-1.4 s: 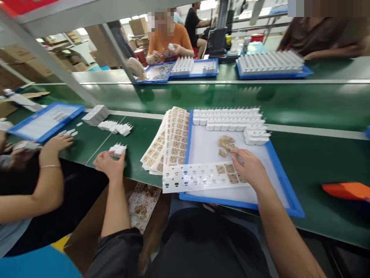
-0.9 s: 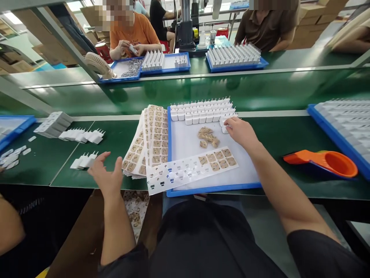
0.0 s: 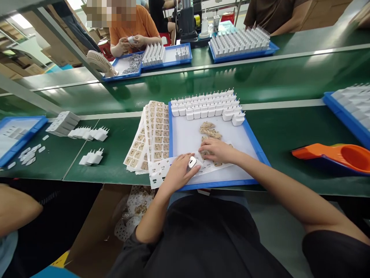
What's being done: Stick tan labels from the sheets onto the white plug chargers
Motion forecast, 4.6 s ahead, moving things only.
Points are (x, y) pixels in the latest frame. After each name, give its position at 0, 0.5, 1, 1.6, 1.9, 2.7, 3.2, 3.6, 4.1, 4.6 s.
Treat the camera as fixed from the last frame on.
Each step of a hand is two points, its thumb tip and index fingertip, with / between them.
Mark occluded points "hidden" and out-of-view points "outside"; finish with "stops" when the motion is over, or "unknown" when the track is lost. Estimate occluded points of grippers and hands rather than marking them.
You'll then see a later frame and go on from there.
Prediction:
tan label: hidden hidden (204, 169) (196, 167) (195, 167) (195, 168) (194, 167) (192, 167) (190, 165) (192, 169)
left hand: (198, 165)/(196, 157) (199, 166)/(197, 156) (198, 167)/(196, 154) (197, 174)/(193, 159) (197, 173)/(194, 159) (198, 173)/(194, 160) (198, 173)/(195, 160) (196, 172)/(194, 160) (193, 170)/(188, 159) (196, 168)/(193, 162)
right hand: (203, 156)/(199, 153) (202, 153)/(201, 156) (208, 162)/(208, 164) (199, 162)/(202, 163) (198, 162)/(201, 163) (198, 162)/(201, 163) (197, 162)/(199, 163) (194, 162)/(196, 162) (191, 170)/(191, 159) (195, 163)/(195, 163)

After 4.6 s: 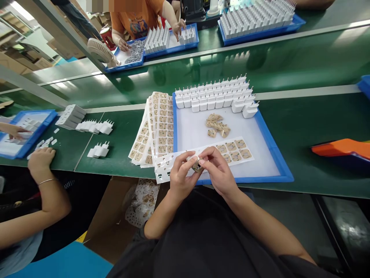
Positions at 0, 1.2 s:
white plug charger: (195, 164) (117, 144)
tan label: (197, 165) (224, 131)
left hand: (202, 165)/(199, 159) (121, 148)/(111, 146)
right hand: (200, 160)/(201, 159) (224, 124)/(225, 122)

